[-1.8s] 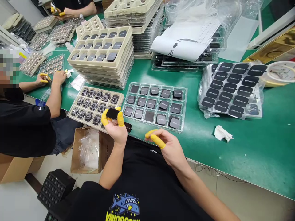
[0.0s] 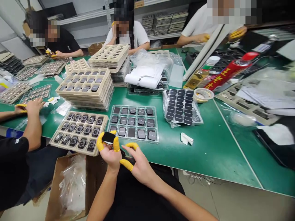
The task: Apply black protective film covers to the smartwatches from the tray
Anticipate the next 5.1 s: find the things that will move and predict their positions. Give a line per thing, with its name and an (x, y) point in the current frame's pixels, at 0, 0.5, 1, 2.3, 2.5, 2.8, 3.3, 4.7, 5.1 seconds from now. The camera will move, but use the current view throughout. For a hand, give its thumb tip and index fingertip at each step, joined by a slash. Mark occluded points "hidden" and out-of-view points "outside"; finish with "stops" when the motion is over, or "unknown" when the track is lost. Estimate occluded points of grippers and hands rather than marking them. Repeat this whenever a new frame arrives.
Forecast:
smartwatch with black screen: (109, 138) (108, 135) (112, 137) (118, 135) (118, 135) (119, 136) (113, 133) (136, 140) (134, 140)
black protective film cover: (122, 153) (122, 153) (122, 153) hidden hidden hidden (128, 142) (135, 134) (132, 138)
clear plastic backing sheet: hidden hidden hidden (129, 166) (129, 165) (130, 166) (134, 163) (135, 177) (135, 176)
left hand: (116, 137)/(104, 134) (115, 134)/(104, 133) (118, 135)/(109, 130) (125, 136)/(115, 130) (125, 137)/(115, 130) (125, 138)/(115, 129) (119, 132)/(110, 130) (141, 151)/(137, 132) (139, 153)/(135, 133)
right hand: (121, 160)/(120, 146) (120, 157)/(121, 147) (127, 155)/(128, 151) (127, 148)/(126, 145) (128, 147)/(126, 147) (128, 146)/(126, 146) (131, 143)/(131, 142) (141, 133)/(141, 134) (136, 135)/(138, 138)

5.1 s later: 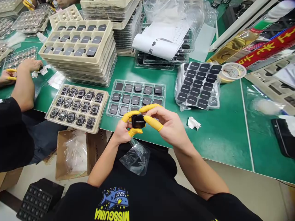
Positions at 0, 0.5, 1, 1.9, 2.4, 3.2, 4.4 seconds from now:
black protective film cover: (139, 120) (138, 122) (138, 122) (138, 122) (138, 122) (139, 127) (136, 124)
clear plastic backing sheet: (136, 158) (135, 158) (135, 158) (136, 158) (136, 158) (135, 158) (132, 152)
left hand: (143, 135)/(140, 114) (140, 136)/(139, 114) (140, 136)/(139, 114) (140, 136)/(139, 115) (140, 136)/(139, 115) (141, 138)/(141, 120) (138, 134)/(138, 119)
right hand: (142, 117)/(144, 120) (141, 118)/(143, 120) (141, 119)/(143, 120) (141, 119)/(142, 121) (141, 119)/(142, 121) (133, 123)/(137, 121) (135, 120)/(140, 131)

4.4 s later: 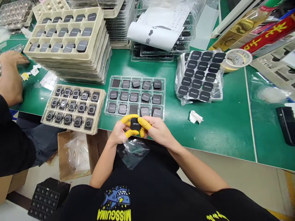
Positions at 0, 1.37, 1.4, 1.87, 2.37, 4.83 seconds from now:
smartwatch with black screen: (136, 124) (113, 82) (113, 82) (114, 82) (114, 82) hidden
black protective film cover: (136, 124) (113, 81) (113, 81) (114, 82) (114, 82) hidden
clear tray of film-covered watches: (136, 97) (136, 97) (136, 97) (136, 97) (134, 97) (48, 38)
clear plastic backing sheet: (133, 152) (114, 156) (114, 157) (113, 156) (111, 155) hidden
left hand: (138, 134)/(138, 117) (94, 139)/(89, 130) (93, 140)/(89, 130) (98, 134)/(98, 124) (98, 134)/(98, 123) unknown
right hand: (134, 120)/(140, 130) (110, 83)/(114, 82) (110, 84)/(114, 81) (139, 97)/(140, 95) (144, 103)/(141, 104) (94, 171)/(85, 150)

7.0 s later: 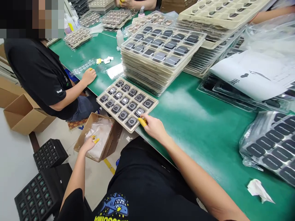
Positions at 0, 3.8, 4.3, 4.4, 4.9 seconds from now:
beige tray of smartwatches: (126, 103) (189, 117) stops
smartwatch with black screen: (131, 122) (131, 122) (131, 122) (131, 122) (210, 151)
right hand: (141, 120)/(139, 118) (199, 151)/(205, 150) (199, 150)/(204, 149) (199, 151)/(204, 149) (206, 153)/(204, 148)

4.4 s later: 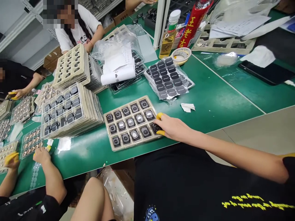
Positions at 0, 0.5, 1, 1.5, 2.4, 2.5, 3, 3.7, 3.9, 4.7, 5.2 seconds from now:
smartwatch with black screen: (156, 128) (159, 128) (166, 133) (149, 136) (145, 141) (145, 140) (153, 129) (153, 134) (153, 136) (154, 133) (148, 133)
small white wipe: hidden hidden hidden hidden hidden hidden hidden hidden (227, 54) (157, 133) (154, 127)
left hand: (56, 135)/(52, 133) (133, 155)/(130, 147) (163, 139)/(161, 129) (141, 134)/(143, 131) (149, 143)/(142, 136) (151, 140)/(142, 133) (164, 130)/(149, 125) (161, 136)/(147, 128) (160, 139)/(148, 130) (161, 145)/(151, 128) (154, 143)/(145, 128)
right hand: (158, 129)/(157, 127) (159, 129)/(155, 127) (157, 142)/(157, 131) (144, 134)/(145, 132) (145, 137)/(144, 135) (147, 136)/(146, 133) (170, 113)/(170, 113) (222, 47)/(229, 41) (225, 53)/(227, 51) (166, 134)/(157, 135) (161, 126)/(153, 127)

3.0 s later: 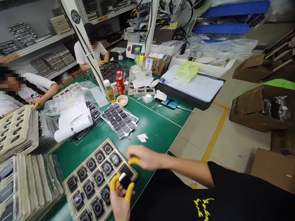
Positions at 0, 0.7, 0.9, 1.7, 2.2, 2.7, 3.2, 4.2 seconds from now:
smartwatch with black screen: (124, 180) (128, 185) (128, 187) (125, 187) (120, 191) (122, 190) (124, 194) (121, 190)
small white wipe: hidden hidden (147, 100) (125, 193) (119, 186) (116, 204) (112, 195) (118, 185)
left hand: (131, 182)/(120, 176) (133, 188)/(120, 181) (134, 191)/(122, 182) (134, 209)/(121, 182) (127, 209)/(116, 184) (130, 211)/(118, 185) (131, 212)/(120, 184) (129, 210)/(115, 185)
right hand: (131, 157)/(131, 157) (143, 96)/(145, 92) (146, 100)/(146, 98) (133, 189)/(125, 196) (125, 181)/(119, 187) (119, 201)/(117, 201) (121, 195)/(116, 198) (125, 184)/(116, 190)

